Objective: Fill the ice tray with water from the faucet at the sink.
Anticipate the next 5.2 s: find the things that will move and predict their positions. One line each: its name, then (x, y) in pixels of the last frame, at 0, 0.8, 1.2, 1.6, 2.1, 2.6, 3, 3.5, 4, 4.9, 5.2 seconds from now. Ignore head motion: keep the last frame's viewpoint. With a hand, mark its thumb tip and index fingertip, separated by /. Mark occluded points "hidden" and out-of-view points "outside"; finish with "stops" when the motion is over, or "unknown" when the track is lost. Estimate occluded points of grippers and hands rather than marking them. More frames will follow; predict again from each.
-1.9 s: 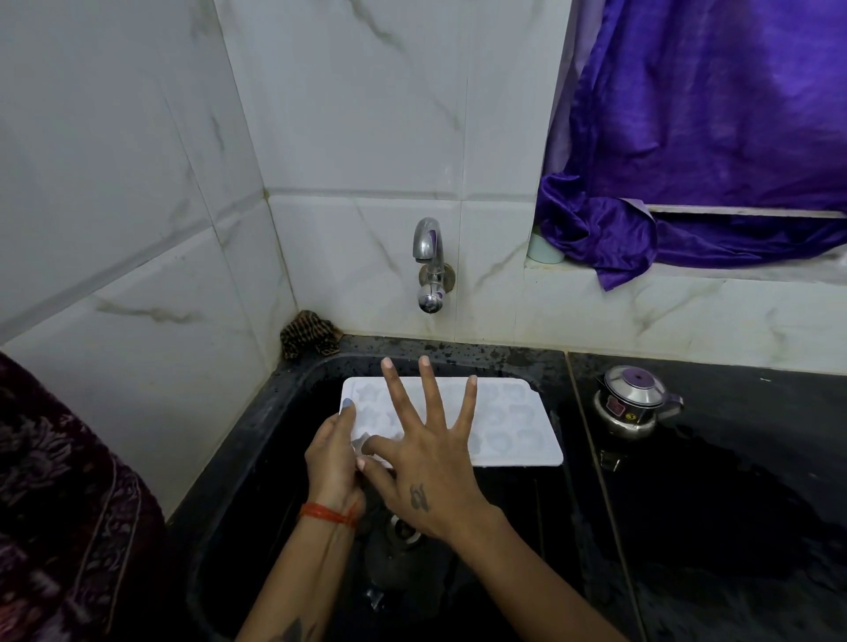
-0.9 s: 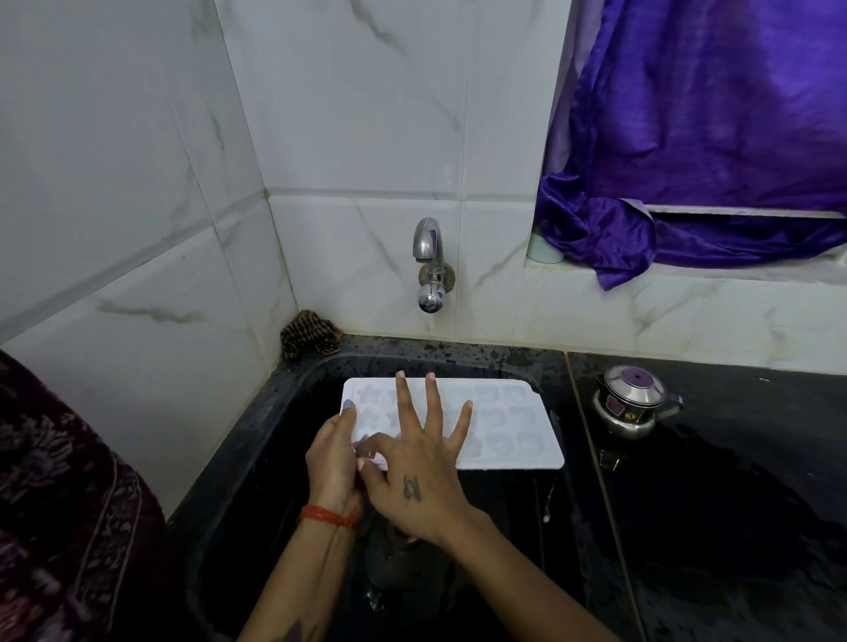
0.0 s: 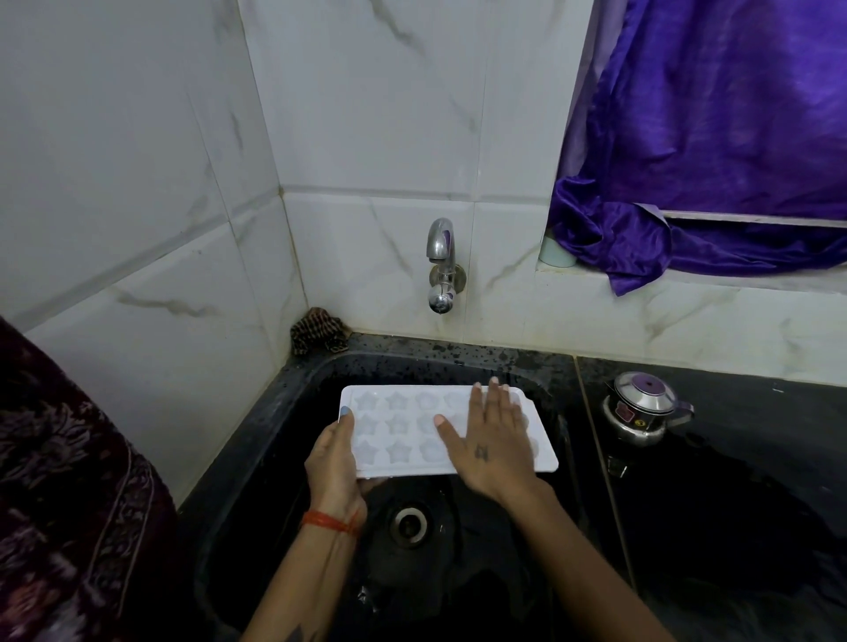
white ice cube tray: (445, 430) (432, 422) (431, 424) (431, 424) (443, 415) (447, 403) (449, 399) (448, 397) (446, 395) (438, 396) (435, 391)
left hand: (350, 405)/(363, 416) (330, 398)/(354, 405) (328, 401)/(349, 405) (327, 407)/(355, 410) (361, 439)/(373, 439) (371, 437)/(373, 436) (373, 428)/(371, 423) (374, 424)/(369, 417) (372, 420)/(364, 412) (371, 426)/(364, 425) (371, 423)/(365, 416)
right hand: (439, 412)/(480, 377) (388, 479)/(373, 435) (496, 433)/(502, 398) (516, 423)/(508, 417) (517, 403)/(520, 389) (520, 393)/(523, 377) (524, 391)/(528, 376) (524, 393)/(529, 379) (524, 395)/(527, 382) stops

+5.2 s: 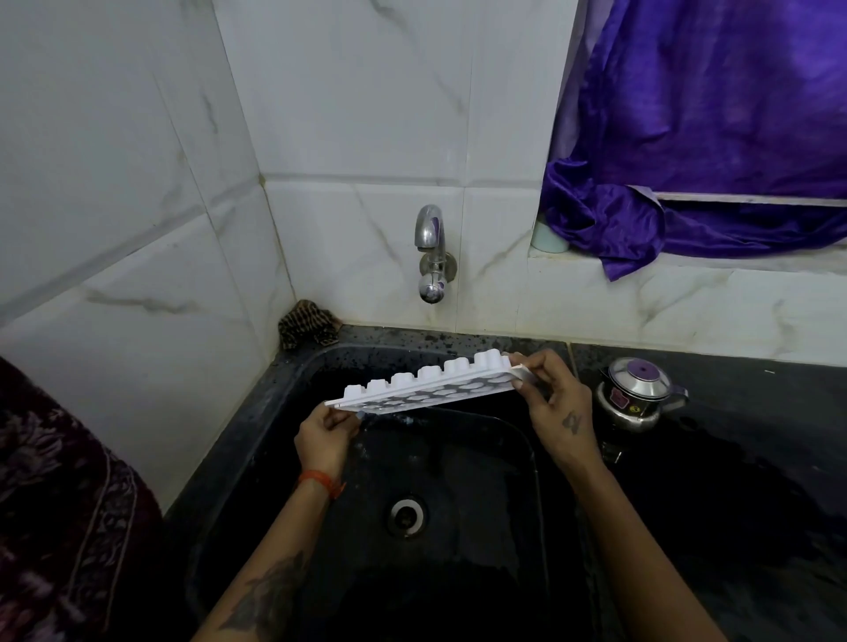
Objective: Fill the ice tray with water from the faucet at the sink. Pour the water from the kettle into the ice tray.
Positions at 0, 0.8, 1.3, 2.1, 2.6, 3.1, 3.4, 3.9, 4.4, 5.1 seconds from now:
white ice cube tray: (427, 384) (434, 389) (453, 413) (508, 493) (667, 515) (747, 546) stops
small steel kettle with lid: (634, 393) (634, 393) (634, 393) (634, 393) (634, 393) (634, 393) (634, 393) (634, 393) (635, 391) (676, 406)
left hand: (363, 418)/(357, 411) (362, 421)/(357, 407) (370, 437)/(365, 429) (408, 476)/(410, 473) (557, 493)/(559, 487) (640, 529)/(630, 518) (643, 530)/(628, 519) (683, 434)/(624, 404) (677, 402)/(606, 378) (714, 413)/(652, 387)
right hand: (514, 382)/(517, 376) (534, 384)/(525, 367) (560, 418)/(565, 414) (606, 505)/(605, 492) (774, 536)/(764, 520) outside/(840, 554) outside/(845, 557) (815, 437)/(806, 435) (666, 383)/(667, 401) (703, 396)/(715, 428)

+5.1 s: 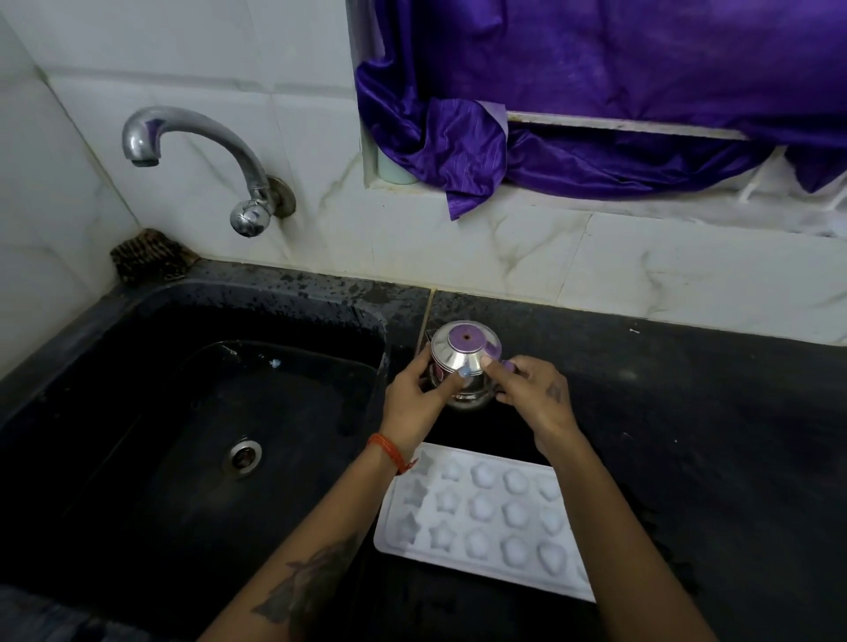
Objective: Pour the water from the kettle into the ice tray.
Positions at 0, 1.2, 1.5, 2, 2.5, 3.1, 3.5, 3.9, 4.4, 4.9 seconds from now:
small steel kettle with lid: (466, 363) (492, 478) (492, 478) (488, 481) (524, 489) (537, 488) (552, 488) (573, 500) (576, 499) (587, 498)
left hand: (474, 373)/(451, 341) (487, 504)/(476, 476) (487, 502)/(478, 476) (487, 511)/(476, 463) (518, 511)/(503, 476) (533, 509)/(514, 474) (550, 511)/(532, 473) (568, 523)/(558, 488) (571, 522)/(561, 488) (585, 523)/(569, 485)
right hand: (479, 354)/(494, 389) (494, 451)/(524, 486) (490, 451)/(525, 486) (500, 463)/(517, 495) (528, 462)/(557, 506) (547, 462)/(578, 506) (568, 467)/(590, 508) (584, 470)/(614, 515) (579, 470)/(616, 509) (609, 478)/(631, 520)

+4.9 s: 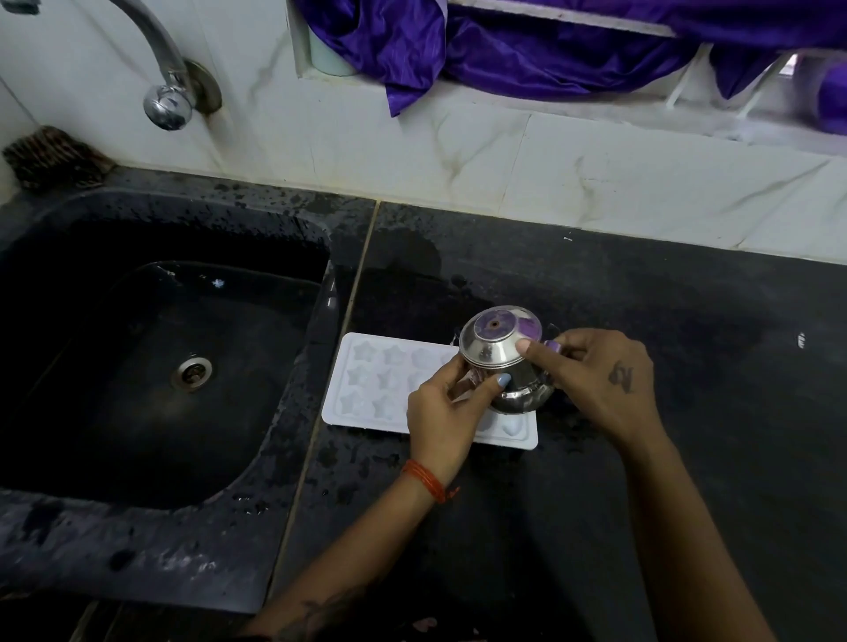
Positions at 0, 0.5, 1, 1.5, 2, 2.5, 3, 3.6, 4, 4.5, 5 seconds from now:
small steel kettle with lid: (507, 359) (526, 368) (527, 367) (548, 372) (564, 378) (565, 375) (584, 383) (593, 381) (593, 383) (570, 376) (467, 381)
left hand: (504, 377)/(493, 349) (527, 383)/(518, 360) (528, 384)/(515, 364) (550, 389)/(538, 367) (562, 391)/(555, 373) (567, 391)/(552, 369) (586, 399)/(569, 378) (592, 400)/(579, 381) (595, 399)/(577, 378) (574, 392)/(551, 362) (463, 399)/(449, 373)
right hand: (523, 334)/(540, 369) (530, 335)/(555, 370) (534, 337)/(561, 375) (565, 346)/(585, 384) (570, 345)/(596, 381) (584, 349)/(600, 387) (597, 356)/(620, 392) (601, 352)/(629, 389) (609, 357)/(626, 392) (591, 350)/(605, 384) (472, 355)/(496, 380)

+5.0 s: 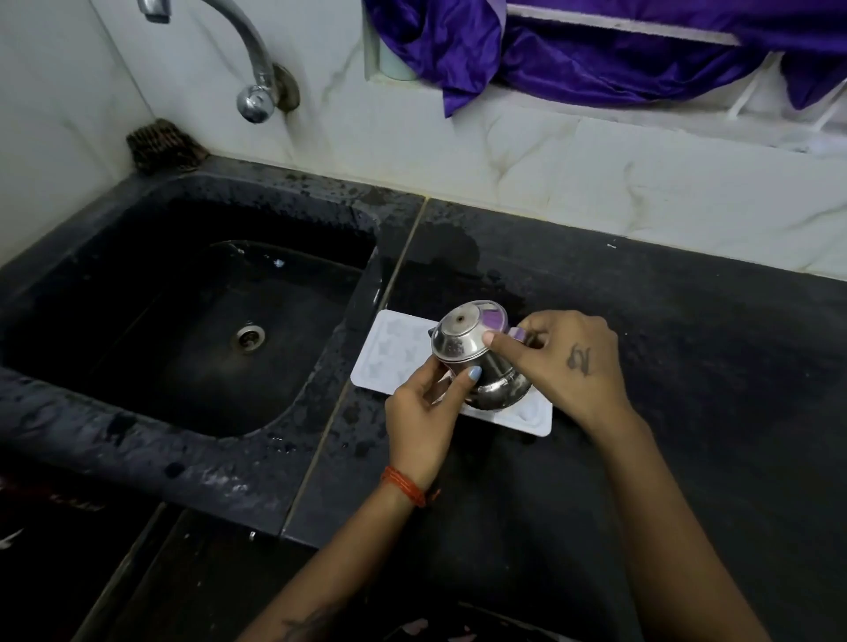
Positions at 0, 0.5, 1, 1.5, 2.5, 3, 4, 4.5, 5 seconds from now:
small steel kettle with lid: (482, 353) (438, 349) (437, 345) (460, 344) (472, 352) (499, 364) (510, 368) (525, 377) (531, 379)
left hand: (476, 370)/(467, 346) (433, 361)/(435, 347) (431, 355)/(435, 344) (454, 358)/(449, 338) (466, 367)/(461, 348) (495, 377)/(491, 359) (509, 380)/(505, 361) (522, 394)/(523, 382) (528, 395)/(526, 379)
right hand: (487, 327)/(508, 354) (429, 316)/(461, 338) (432, 311)/(461, 335) (462, 314)/(483, 342) (471, 321)/(497, 347) (501, 335)/(525, 365) (522, 340)/(542, 373) (529, 346)/(553, 376) (536, 350)/(558, 379)

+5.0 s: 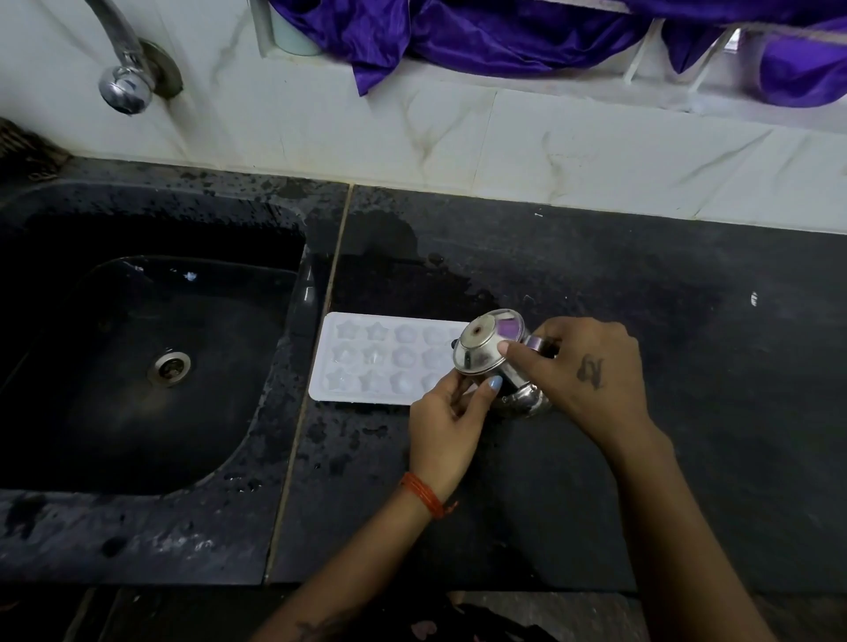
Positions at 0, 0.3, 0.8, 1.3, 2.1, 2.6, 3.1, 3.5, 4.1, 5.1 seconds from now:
small steel kettle with lid: (502, 361) (512, 357) (531, 365) (535, 363) (562, 367) (565, 364) (566, 367) (507, 355) (391, 367) (413, 368)
left hand: (501, 377)/(495, 361) (512, 372)/(493, 349) (533, 385)/(528, 369) (536, 383)/(531, 368) (563, 384)/(560, 374) (568, 385)/(566, 376) (569, 385)/(554, 368) (508, 372)/(485, 346) (392, 387)/(387, 370) (413, 387)/(404, 369)
right hand: (503, 332)/(527, 357) (527, 335)/(542, 365) (534, 340)/(557, 362) (538, 340)/(568, 365) (565, 343)/(589, 365) (566, 341)/(588, 357) (574, 345)/(593, 368) (518, 332)/(535, 358) (377, 343)/(412, 358) (406, 344)/(436, 365)

